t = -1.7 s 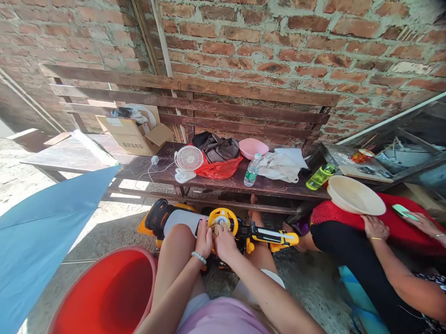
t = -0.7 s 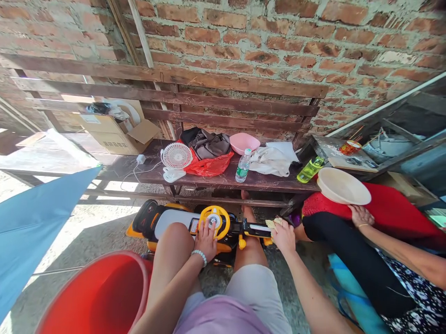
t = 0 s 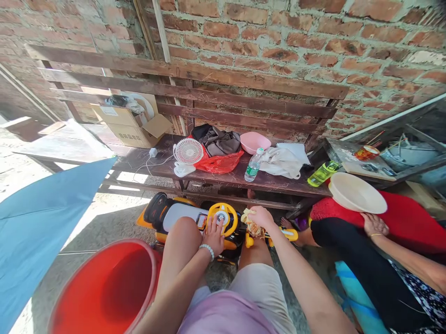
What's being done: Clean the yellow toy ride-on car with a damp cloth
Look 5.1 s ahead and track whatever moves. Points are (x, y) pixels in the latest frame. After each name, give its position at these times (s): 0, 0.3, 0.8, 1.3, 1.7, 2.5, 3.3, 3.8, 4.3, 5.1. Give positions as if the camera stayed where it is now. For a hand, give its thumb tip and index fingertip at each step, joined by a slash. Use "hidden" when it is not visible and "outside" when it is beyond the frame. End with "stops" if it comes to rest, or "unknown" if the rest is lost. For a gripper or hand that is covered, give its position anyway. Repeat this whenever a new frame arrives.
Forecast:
yellow patterned cloth: (252, 225) (267, 226) (255, 204) (262, 238) (267, 225) (270, 230) (253, 224) (244, 221) (244, 221) (260, 222)
right hand: (250, 215)/(248, 215) (265, 219)/(262, 216) (257, 198)/(256, 199) (262, 228)/(257, 225) (262, 220)/(259, 219) (256, 226)/(258, 225) (240, 224)/(235, 221) (242, 227)/(241, 221) (233, 224)/(232, 218) (254, 223)/(254, 223)

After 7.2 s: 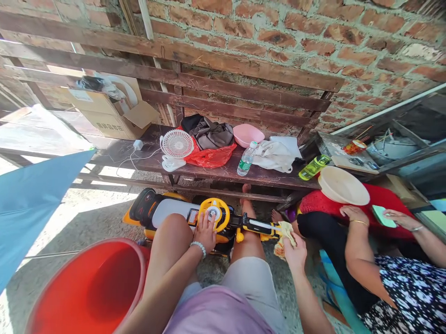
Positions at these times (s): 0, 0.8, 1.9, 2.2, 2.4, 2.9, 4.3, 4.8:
yellow patterned cloth: (284, 237) (251, 232) (267, 232) (272, 233) (275, 233) (244, 228) (238, 214) (227, 229)
left hand: (213, 231)/(213, 215) (212, 230)/(213, 213) (214, 231)/(214, 214) (213, 232)/(214, 215) (214, 232)/(214, 215) (212, 232)/(213, 214) (206, 236)/(213, 216) (204, 236)/(208, 218)
right hand: (283, 234)/(286, 229) (251, 242)/(246, 237) (260, 227)/(256, 223) unknown

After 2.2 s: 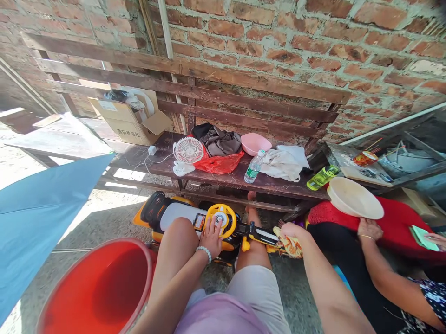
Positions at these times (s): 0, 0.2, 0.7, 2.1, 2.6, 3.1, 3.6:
yellow patterned cloth: (279, 242) (283, 243) (250, 236) (244, 221) (233, 236) (222, 250) (220, 253)
left hand: (219, 238)/(220, 220) (220, 238)/(220, 220) (218, 238)/(219, 220) (212, 242)/(219, 222) (210, 242)/(214, 223) (207, 247)/(214, 226) (207, 247)/(213, 226)

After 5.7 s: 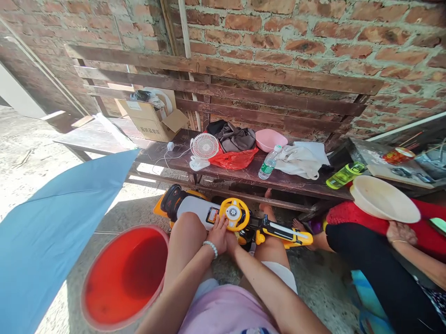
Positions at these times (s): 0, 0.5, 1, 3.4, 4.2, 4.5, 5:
yellow patterned cloth: hidden hidden (232, 252) (249, 208) (288, 219) (273, 216) (301, 225)
left hand: (225, 240)/(227, 220) (222, 242)/(227, 221) (223, 240)/(228, 222) (229, 229)/(228, 212) (226, 228)/(227, 213) (227, 240)/(233, 221) (227, 240)/(232, 220)

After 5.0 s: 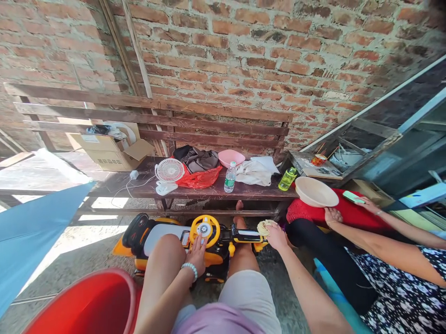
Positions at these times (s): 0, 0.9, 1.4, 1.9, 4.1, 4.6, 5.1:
yellow patterned cloth: (266, 228) (246, 241) (236, 240) (198, 224) (207, 243) (202, 228) (208, 238)
left hand: (200, 261)/(205, 238) (204, 261)/(205, 238) (203, 262)/(206, 239) (204, 267)/(204, 241) (198, 240)/(198, 236) (202, 259)/(197, 240) (207, 250)/(199, 234)
right hand: (269, 235)/(263, 227) (252, 252)/(249, 233) (241, 246)/(234, 233) (202, 232)/(196, 219) (215, 247)/(208, 241) (205, 230)/(202, 223) (211, 249)/(209, 247)

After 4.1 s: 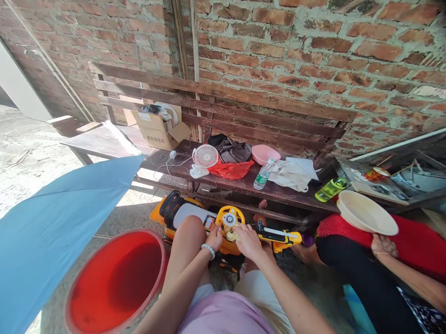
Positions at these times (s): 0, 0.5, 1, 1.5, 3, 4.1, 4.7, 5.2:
yellow patterned cloth: (232, 234) (227, 217) (233, 229) (227, 215) (226, 218) (234, 231) (219, 223) (229, 224)
left hand: (223, 228)/(222, 224) (225, 247)/(221, 228) (231, 240)/(224, 222) unknown
right hand: (240, 240)/(233, 231) (230, 220)/(228, 212) (234, 240)/(232, 237) (229, 221)/(226, 217) (227, 225)/(226, 210) (229, 246)/(228, 239) (221, 227)/(217, 228) (237, 223)/(233, 223)

